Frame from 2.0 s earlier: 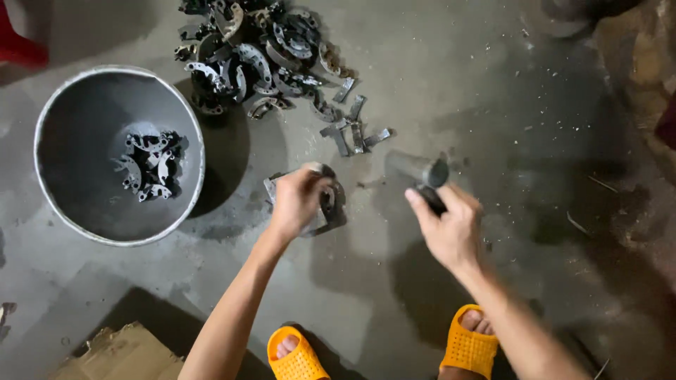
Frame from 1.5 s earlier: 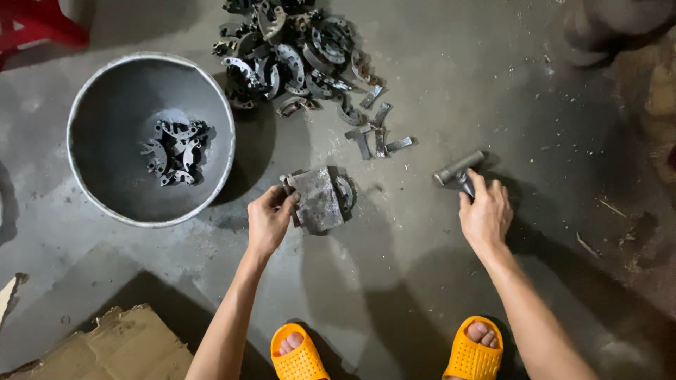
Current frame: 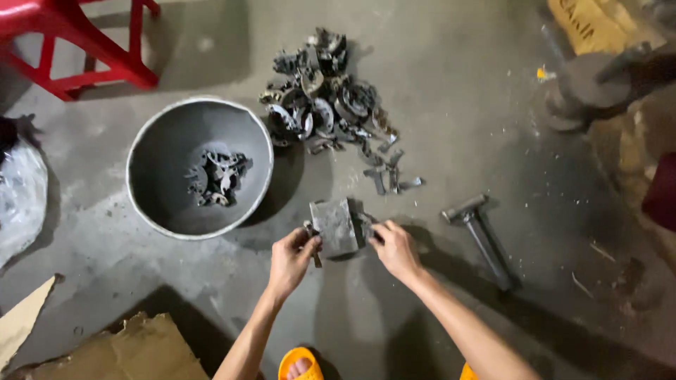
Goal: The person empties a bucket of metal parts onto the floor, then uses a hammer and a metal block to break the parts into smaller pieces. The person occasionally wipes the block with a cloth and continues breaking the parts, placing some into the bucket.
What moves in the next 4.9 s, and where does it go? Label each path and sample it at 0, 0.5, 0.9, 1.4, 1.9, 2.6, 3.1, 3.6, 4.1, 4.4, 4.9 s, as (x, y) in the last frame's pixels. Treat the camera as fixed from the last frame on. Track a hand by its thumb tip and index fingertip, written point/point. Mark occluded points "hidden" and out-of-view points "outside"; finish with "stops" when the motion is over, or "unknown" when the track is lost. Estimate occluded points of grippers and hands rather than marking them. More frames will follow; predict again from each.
metal hammer: (474, 225) (474, 225) (476, 231) (478, 231) (464, 228) (446, 232) (443, 239) (441, 238) stops
steel chisel: (313, 243) (330, 229) (374, 216) (385, 221) (389, 225) (390, 227) (385, 228) stops
curved metal brake shoe: (367, 226) (381, 217) stops
left hand: (317, 241)/(314, 245) (339, 232)/(335, 235) (375, 224)/(377, 223) (379, 230)/(386, 230) (379, 234)/(390, 228) (380, 237)/(391, 232) (380, 237)/(383, 237) stops
right hand: (371, 242)/(372, 231) (403, 230)/(402, 220) (472, 251)/(487, 238) (459, 245)/(471, 246) (449, 244)/(457, 257) (439, 252)/(439, 240) (429, 258)/(430, 250) (430, 254)/(427, 246) (432, 257)/(428, 242) (429, 259)/(427, 240) (423, 258)/(423, 249)

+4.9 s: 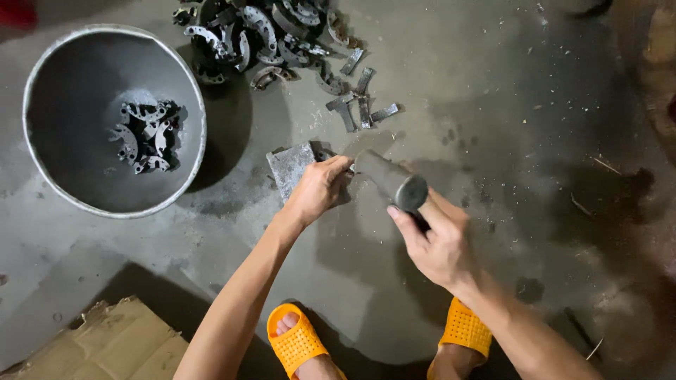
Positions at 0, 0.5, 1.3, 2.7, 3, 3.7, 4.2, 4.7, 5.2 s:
metal hammer: (401, 195) (388, 183) (388, 191) (415, 198) (410, 190) (419, 206) (446, 193) (452, 145) (460, 152)
steel chisel: (349, 170) (346, 174) (332, 169) (357, 173) (334, 167) (363, 189) (320, 168) (259, 170) (251, 177)
curved metal brake shoe: (322, 173) (322, 173) (322, 173) (322, 173) (322, 173) (322, 173) (322, 173) (322, 173) (270, 99)
left hand: (345, 174)/(349, 176) (347, 181)/(347, 177) (331, 179)/(339, 168) (346, 192)/(352, 180) (334, 183)/(335, 179) (345, 192)/(356, 190) (328, 182)/(328, 171) (261, 165)/(262, 162) (256, 172)/(257, 173)
right hand: (391, 206)/(392, 194) (385, 198)/(382, 184) (383, 204)/(377, 186) (398, 204)/(403, 222) (402, 204)/(405, 197) (409, 219)/(413, 218) (428, 198)/(438, 192) (389, 143)/(395, 131) (316, 125)/(320, 107)

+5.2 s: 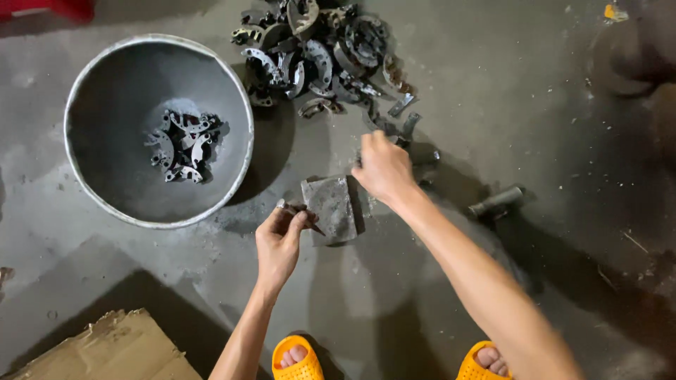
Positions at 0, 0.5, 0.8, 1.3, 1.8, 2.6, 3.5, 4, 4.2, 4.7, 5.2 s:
metal hammer: (501, 215) (501, 215) (501, 215) (497, 216) (500, 233) (469, 213) (476, 211) (456, 199) (478, 201) (504, 205) (506, 206)
steel chisel: (301, 217) (319, 241) (316, 244) (373, 183) (399, 192) (409, 186) (410, 192) (404, 197) (388, 191) (399, 240) (399, 240)
curved metal brake shoe: (359, 160) (369, 205) (384, 214) (384, 214) (384, 214) (384, 214) (384, 214) (384, 214) (384, 214) (376, 212) (392, 223)
left hand: (306, 213)/(307, 213) (323, 231)/(323, 236) (319, 234)/(313, 236) (379, 193)/(377, 180) (385, 199)/(387, 202) (386, 195)/(398, 195) (388, 203)/(400, 200) (383, 204)/(389, 205) (379, 203)/(382, 204) (361, 209)/(369, 196) (368, 221)/(371, 209)
right hand: (361, 168)/(368, 151) (366, 215)/(366, 202) (388, 211)/(379, 192) (486, 241)/(509, 219) (478, 244)/(489, 256) (459, 228)/(464, 203) (463, 221)/(462, 211) (445, 215)/(453, 199) (464, 210)/(464, 201) (496, 225)/(513, 212) (500, 217)/(512, 209)

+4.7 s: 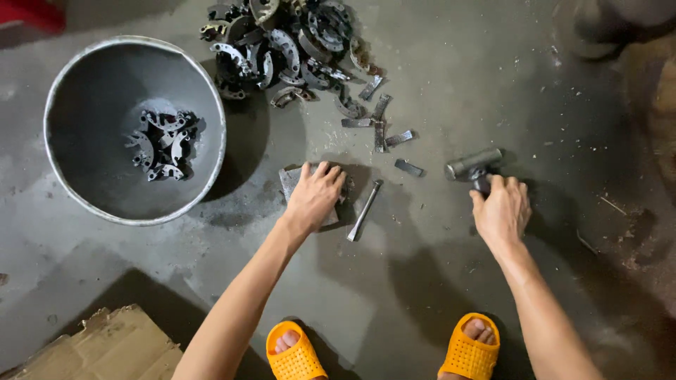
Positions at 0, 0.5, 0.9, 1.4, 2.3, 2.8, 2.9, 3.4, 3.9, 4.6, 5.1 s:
metal hammer: (478, 177) (480, 177) (489, 161) (483, 167) (483, 167) (483, 167) (483, 167) (465, 166) (463, 187) (445, 176) (463, 175)
steel chisel: (364, 210) (364, 210) (364, 210) (364, 210) (370, 245) (356, 193) (361, 186) (350, 153) (370, 168) (369, 178) (363, 175)
curved metal brake shoe: (342, 188) (352, 195) (306, 235) (359, 226) (336, 183) stops
left hand: (333, 189)/(341, 176) (338, 199)/(340, 186) (315, 222)/(309, 211) (364, 234)/(364, 225) (361, 270)/(363, 261) (373, 213)/(365, 203) (363, 194)/(361, 191) (346, 170)/(339, 169) (352, 185)/(354, 184) (353, 187)/(350, 188) (352, 190)/(345, 190)
right hand: (474, 198)/(489, 184) (476, 190)/(488, 181) (485, 175)/(500, 166) (373, 219)/(376, 218) (393, 227)/(401, 236) (361, 212)/(358, 198) (365, 212)/(360, 190) (460, 196)/(473, 177) (446, 209)/(444, 215) (431, 198)/(432, 193) (443, 192)/(436, 195)

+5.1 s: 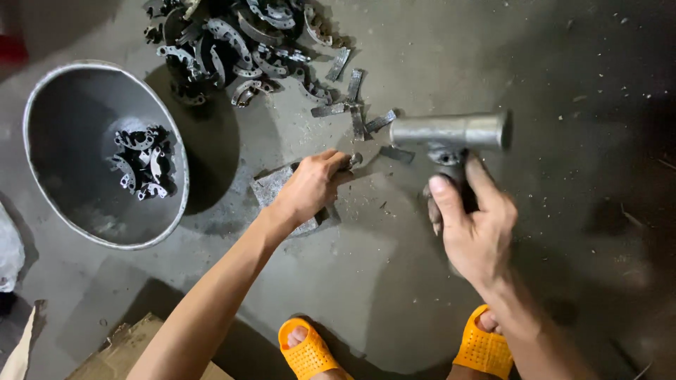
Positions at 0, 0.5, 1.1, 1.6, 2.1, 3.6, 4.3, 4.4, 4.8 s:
metal hammer: (449, 156) (412, 161) (386, 162) (353, 159) (371, 170) (445, 194) (489, 98) (488, 95) (495, 100)
steel chisel: (352, 161) (323, 157) (330, 160) (329, 172) (326, 168) (358, 194) (384, 220) stops
curved metal brake shoe: (314, 183) (314, 183) (314, 183) (314, 183) (314, 183) (314, 183) (326, 170) (325, 175) (136, 172)
left hand: (349, 175)/(342, 177) (329, 167)/(320, 170) (330, 174)/(326, 168) (332, 181)/(330, 181) (325, 181)/(325, 178) (355, 201)/(353, 203) (322, 179)/(324, 173) (310, 180)/(313, 174) (243, 234)/(204, 210)
right hand: (436, 173)/(431, 176) (403, 180)/(410, 157) (385, 180)/(390, 161) (362, 179)/(364, 145) (376, 199)/(376, 162) (436, 204)/(434, 209) (495, 122)/(517, 99) (496, 118)/(514, 92) (504, 124)/(518, 101)

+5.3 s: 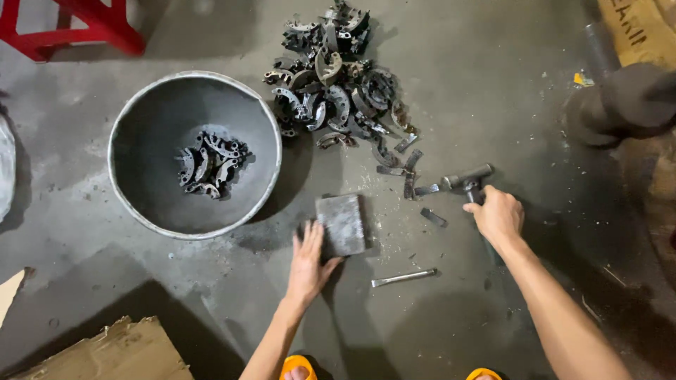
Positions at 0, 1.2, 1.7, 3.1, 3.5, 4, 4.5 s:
metal hammer: (472, 189) (425, 215) (394, 234) (401, 219) (393, 212) (412, 239) (400, 234)
left hand: (341, 262)/(322, 226) (359, 237)/(347, 225) (359, 237)/(346, 239) (357, 238)/(348, 238) (359, 239)/(351, 237) (360, 239)/(351, 238) (344, 227)/(347, 240)
right hand: (469, 210)/(481, 200) (417, 232)/(420, 239) (380, 243)/(388, 257) (384, 227)/(386, 241) (376, 213)/(381, 234) (395, 236)/(396, 244) (393, 246)/(402, 257)

